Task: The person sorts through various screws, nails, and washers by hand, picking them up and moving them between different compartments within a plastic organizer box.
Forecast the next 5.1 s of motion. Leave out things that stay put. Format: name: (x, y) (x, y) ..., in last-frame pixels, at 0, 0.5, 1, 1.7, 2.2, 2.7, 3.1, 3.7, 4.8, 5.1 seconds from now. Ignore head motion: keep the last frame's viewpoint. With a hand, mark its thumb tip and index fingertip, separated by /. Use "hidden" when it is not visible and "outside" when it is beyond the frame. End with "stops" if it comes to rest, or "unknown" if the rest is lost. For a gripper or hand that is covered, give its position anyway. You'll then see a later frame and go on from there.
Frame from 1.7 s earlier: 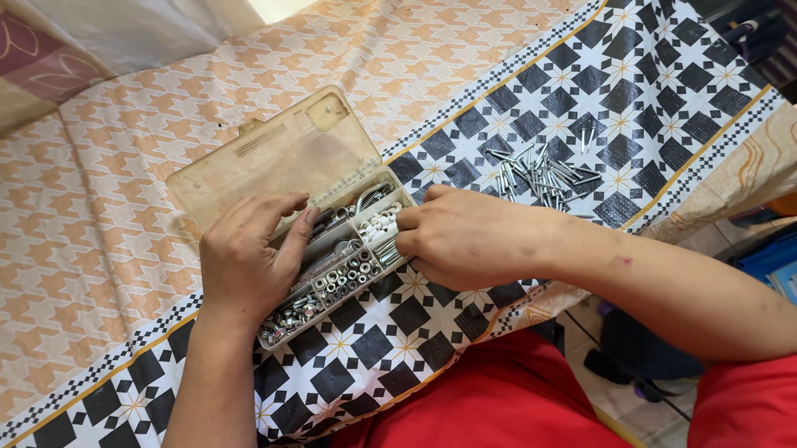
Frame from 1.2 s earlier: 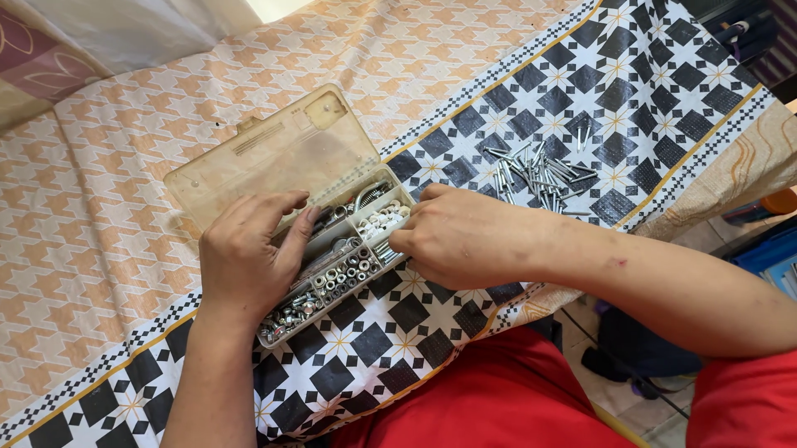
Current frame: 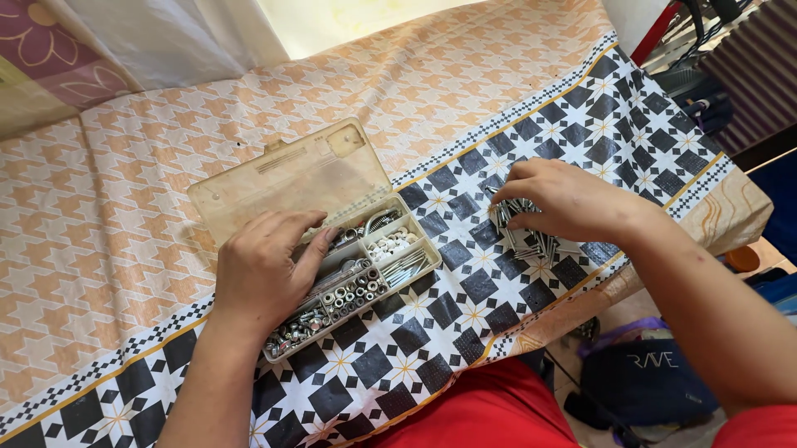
silver nail: hidden (512, 210) (487, 178) (329, 242) (326, 243) (328, 229) (334, 236) (348, 232) (393, 272) (392, 273)
left hand: (329, 232)/(319, 217) (327, 232)/(318, 217) (327, 233)/(318, 218) (324, 243)/(317, 235) (330, 251)/(320, 238) (318, 244)/(318, 227) (329, 248)/(319, 239) (306, 232)/(287, 208) (317, 239)/(305, 220) (320, 240)/(308, 222)
right hand: (509, 230)/(490, 200) (513, 222)/(510, 205) (488, 190)/(483, 167) (333, 254)/(335, 240) (331, 255)/(338, 239) (337, 234)/(334, 223) (339, 247)/(330, 231) (355, 236)/(348, 228) (412, 264)/(415, 268) (418, 260)/(414, 271)

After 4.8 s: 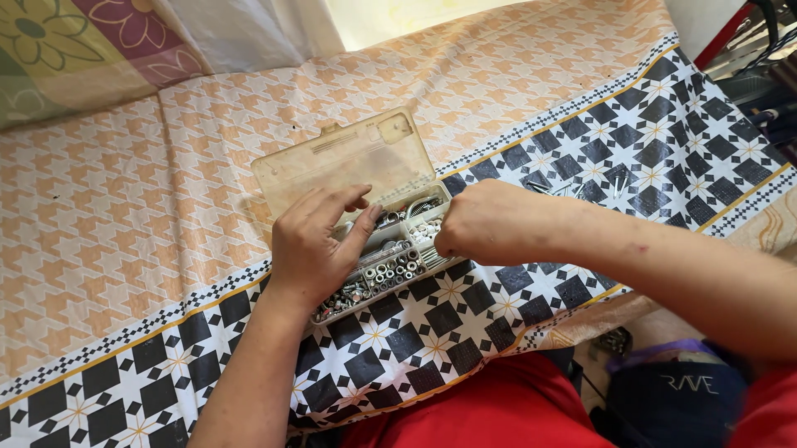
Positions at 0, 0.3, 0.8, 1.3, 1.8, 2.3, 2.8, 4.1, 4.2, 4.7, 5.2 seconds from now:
silver nail: hidden hidden hidden hidden hidden (560, 242) (568, 223) (384, 197) (380, 193) (370, 186) (374, 190)
left hand: (375, 209)/(366, 191) (377, 211)/(369, 192) (376, 212)/(370, 193) (377, 212)/(371, 193) (377, 215)/(371, 195) (380, 210)/(372, 194) (383, 210)/(375, 194) (379, 205)/(376, 192) (375, 207)/(373, 194) (359, 194)/(358, 184) (363, 196)/(360, 190)
right hand: (458, 248)/(460, 252) (464, 244)/(458, 254) (467, 244)/(456, 258) (482, 240)/(438, 244) (502, 230)/(480, 216) (567, 253)/(562, 239) (579, 225)/(577, 219) (386, 200)/(392, 188) (387, 198)/(390, 183) (382, 189)/(382, 179) (385, 191)/(382, 183)

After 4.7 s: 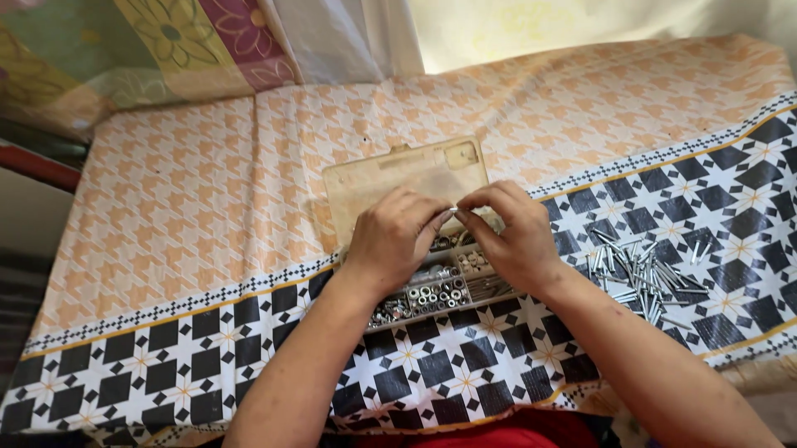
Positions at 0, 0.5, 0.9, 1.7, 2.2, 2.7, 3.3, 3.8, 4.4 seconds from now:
silver nail: (453, 210) (456, 215) (455, 221) (456, 220) (493, 279) (491, 295) hidden hidden hidden
left hand: (442, 217)/(443, 207) (446, 220)/(444, 214) (446, 227)/(447, 217) (448, 228)/(445, 216) (445, 223)/(438, 207) (445, 228)/(441, 214) stops
right hand: (464, 215)/(466, 205) (466, 217)/(465, 209) (463, 225)/(467, 215) (465, 225)/(459, 214) (497, 284)/(488, 279) (506, 298)/(504, 299) (519, 284)/(493, 292) (531, 300)/(482, 278) (522, 292)/(483, 275)

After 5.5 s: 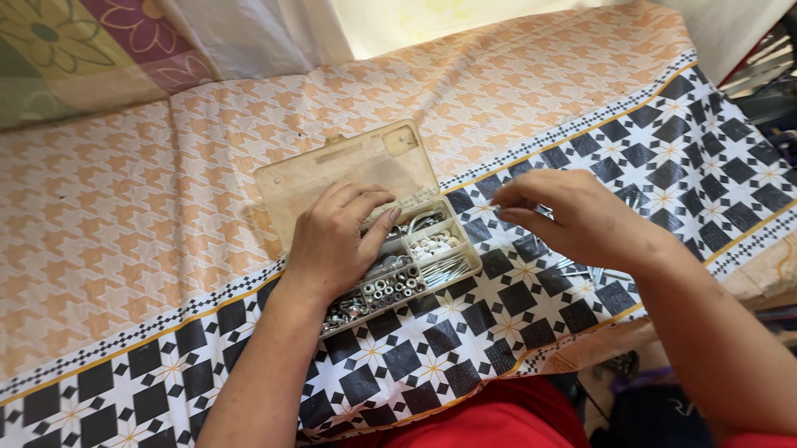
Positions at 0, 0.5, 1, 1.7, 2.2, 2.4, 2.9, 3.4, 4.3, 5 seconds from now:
silver nail: (496, 208) (391, 213) (402, 213) (401, 219) (405, 210) (410, 197) (458, 246) (447, 248) (440, 271) hidden
left hand: (393, 213)/(388, 200) (390, 224)/(388, 204) (389, 219)/(391, 205) (391, 224)/(393, 208) (391, 221)/(393, 208) (392, 220)/(388, 200) (394, 219)/(389, 203) (396, 219)/(389, 201) (396, 226)/(389, 208) (359, 210)/(371, 175)
right hand: (503, 218)/(496, 207) (403, 212)/(404, 201) (406, 222)/(408, 211) (401, 226)/(406, 214) (406, 220)/(407, 209) (420, 205)/(417, 189) (467, 251)/(459, 246) (462, 251)/(443, 247) (450, 273)/(456, 265) (450, 268)/(438, 263)

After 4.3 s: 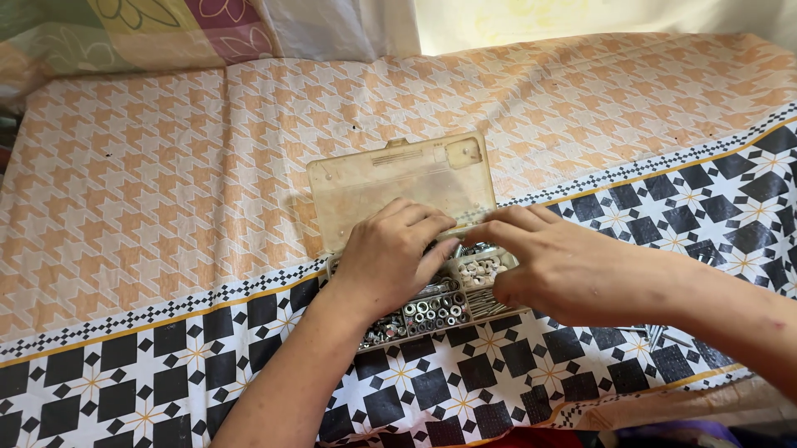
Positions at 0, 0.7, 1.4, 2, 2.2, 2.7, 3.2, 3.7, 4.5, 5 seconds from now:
silver nail: hidden hidden hidden hidden (652, 288) (619, 243) (467, 207) (460, 219) stops
left hand: (453, 244)/(448, 224) (417, 222)/(436, 188) (420, 222)/(439, 195) (444, 219)/(448, 195) (446, 219)/(450, 196) (448, 220)/(453, 198) (440, 223)/(450, 203) (445, 242)/(457, 205) (457, 236)/(454, 210) (458, 229)/(462, 212)
right hand: (505, 304)/(511, 296) (504, 299)/(490, 289) (535, 314)/(506, 298) (664, 314)/(665, 291) (653, 299)/(659, 284) (629, 249)/(625, 241) (467, 211)/(464, 200) (452, 229)/(466, 219) (466, 227)/(461, 217) (458, 229)/(468, 223)

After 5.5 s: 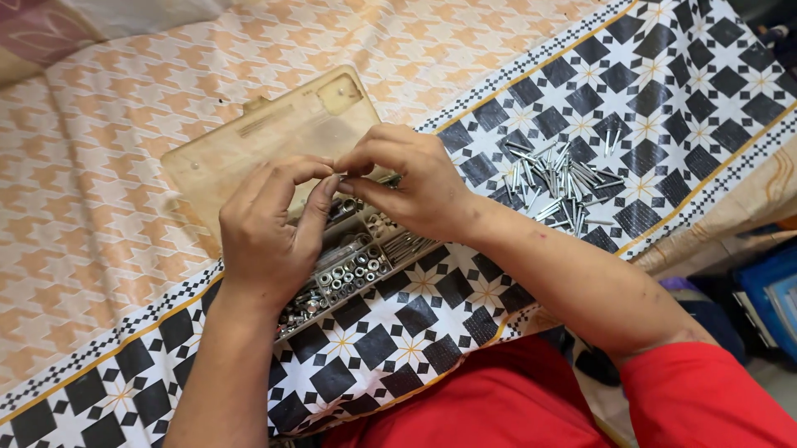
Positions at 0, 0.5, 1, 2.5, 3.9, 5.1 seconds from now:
silver nail: (341, 178) (350, 161) (345, 182) (346, 193) (402, 240) hidden
left hand: (330, 178)/(323, 172) (341, 190)/(333, 167) (338, 193)/(329, 174) (330, 200)/(333, 182) stops
right hand: (344, 184)/(340, 168) (353, 167)/(351, 158) (354, 183)/(350, 170) (347, 198)/(354, 187) (421, 246)/(407, 239) (420, 250)/(408, 240)

